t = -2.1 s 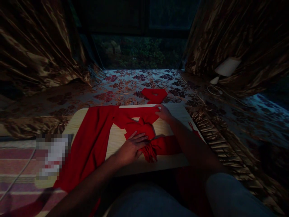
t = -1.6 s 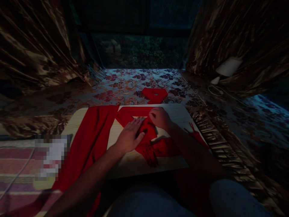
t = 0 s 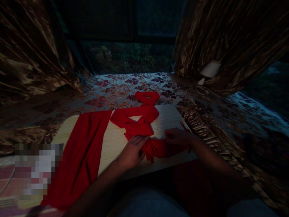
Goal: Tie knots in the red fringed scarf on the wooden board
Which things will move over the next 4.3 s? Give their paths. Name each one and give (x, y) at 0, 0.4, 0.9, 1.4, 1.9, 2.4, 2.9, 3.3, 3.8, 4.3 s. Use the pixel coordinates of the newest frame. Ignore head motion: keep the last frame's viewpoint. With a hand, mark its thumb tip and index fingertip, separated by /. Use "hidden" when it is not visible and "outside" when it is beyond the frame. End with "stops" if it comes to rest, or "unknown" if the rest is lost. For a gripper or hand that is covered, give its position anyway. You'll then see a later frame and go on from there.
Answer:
left hand: (143, 153)/(149, 138) (145, 145)/(149, 143) (142, 150)/(150, 143) (144, 149)/(149, 144) (136, 150)/(141, 144) (142, 153)/(141, 145) (144, 148)/(144, 146) (142, 150)/(143, 147) (135, 153)/(131, 154) (140, 148)/(140, 147)
right hand: (168, 142)/(167, 141) (175, 150)/(172, 149) (185, 144)/(180, 145) (190, 116)/(187, 118) (163, 128)/(160, 129) (151, 145)/(150, 143) (148, 145)/(145, 140) (148, 147)/(145, 143) (155, 143)/(155, 145) (144, 146)/(145, 138)

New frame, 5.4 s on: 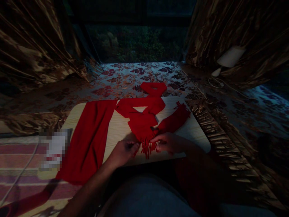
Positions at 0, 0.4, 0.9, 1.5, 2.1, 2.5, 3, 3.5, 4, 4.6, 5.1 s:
left hand: (139, 141)/(137, 148) (139, 124)/(139, 113) (139, 127)/(137, 120) (139, 128)/(139, 117) (142, 136)/(144, 120) (143, 136)/(144, 121) (138, 127)/(139, 116) (135, 113)/(132, 109) (134, 112)/(125, 105) stops
right hand: (156, 145)/(151, 141) (145, 129)/(142, 119) (152, 112)/(150, 111) (156, 108)/(154, 108) (157, 113)/(156, 114) (154, 110)/(154, 105) (154, 108)/(155, 103) (158, 109)/(158, 108) (158, 109)/(161, 106) (160, 108)/(161, 104) (163, 107)/(164, 108)

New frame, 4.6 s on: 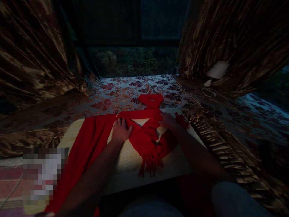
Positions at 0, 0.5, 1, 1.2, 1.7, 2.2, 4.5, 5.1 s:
left hand: (131, 126)/(123, 119) (131, 126)/(122, 118) (131, 126)/(125, 120) (129, 125)/(124, 119) (127, 124)/(123, 117) (129, 141)/(129, 133) (113, 129)/(112, 129) (113, 132)/(112, 130)
right hand: (159, 121)/(160, 116) (161, 119)/(162, 120) (160, 119)/(161, 119) (161, 117)/(161, 115) (161, 118)/(160, 114) (186, 123)/(183, 120) (202, 115)/(194, 116) (183, 116)/(181, 118)

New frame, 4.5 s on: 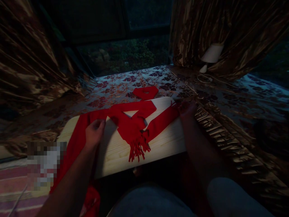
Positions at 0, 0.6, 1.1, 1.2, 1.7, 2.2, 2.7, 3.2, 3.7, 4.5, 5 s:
red fringed scarf: (136, 125) (137, 125) (138, 126) (139, 126) (139, 125) (139, 125) (138, 125) (140, 122) (140, 123) (143, 124) (142, 128)
left hand: (105, 121)/(105, 122) (107, 125)/(106, 123) (107, 125)/(107, 123) (107, 125)/(107, 124) (107, 125)/(108, 124) (107, 125)/(108, 124) (108, 125)/(108, 124) (108, 125)/(108, 124) (106, 124)/(107, 123) (135, 136)/(137, 134) (121, 139)/(129, 134)
right hand: (192, 100)/(184, 102) (174, 103)/(173, 105) (167, 108)/(167, 108) (166, 109)/(167, 108) (163, 111)/(163, 109) (162, 112)/(161, 109) (134, 133)/(137, 129) (128, 137)/(131, 128) (133, 128)/(133, 127) (135, 119)/(133, 116) (142, 121)/(139, 120)

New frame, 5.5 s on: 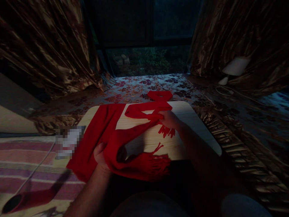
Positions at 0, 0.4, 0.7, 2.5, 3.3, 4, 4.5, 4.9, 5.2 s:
red fringed scarf: (140, 130) (137, 120) (138, 120) (150, 121) (151, 121) stops
left hand: (102, 143)/(112, 145) (97, 124)/(107, 115) (96, 118)/(105, 111) (131, 107)/(132, 105) (123, 108)/(131, 104) (124, 108)/(129, 106) (131, 104)/(132, 103) (127, 112)/(123, 111) (128, 105)/(126, 105)
right hand: (161, 119)/(157, 119) (163, 118)/(159, 117) (163, 119)/(160, 118) (163, 128)/(161, 129) (133, 115)/(130, 109) (132, 121)/(127, 112) (140, 119)/(135, 109) (141, 118)/(137, 109) (143, 115)/(142, 107)

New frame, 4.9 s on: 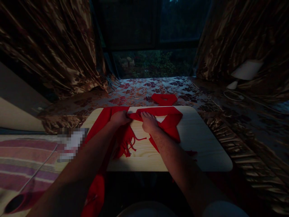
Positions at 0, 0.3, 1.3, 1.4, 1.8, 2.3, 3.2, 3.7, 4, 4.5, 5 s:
left hand: (130, 115)/(126, 114) (131, 108)/(130, 108) (126, 117)/(126, 110) (126, 117)/(125, 110) (126, 117)/(125, 110) (127, 116)/(126, 111) (108, 111)/(116, 110) (141, 132)/(143, 128) (134, 136)/(136, 135) (114, 109)/(114, 109) (126, 115)/(122, 111)
right hand: (144, 122)/(141, 113) (147, 119)/(145, 111) (144, 116)/(143, 109) (143, 116)/(142, 109) (160, 106)/(159, 104) (178, 112)/(177, 110) (189, 108)/(188, 108) (186, 109)/(185, 109) (185, 109)/(183, 110) stops

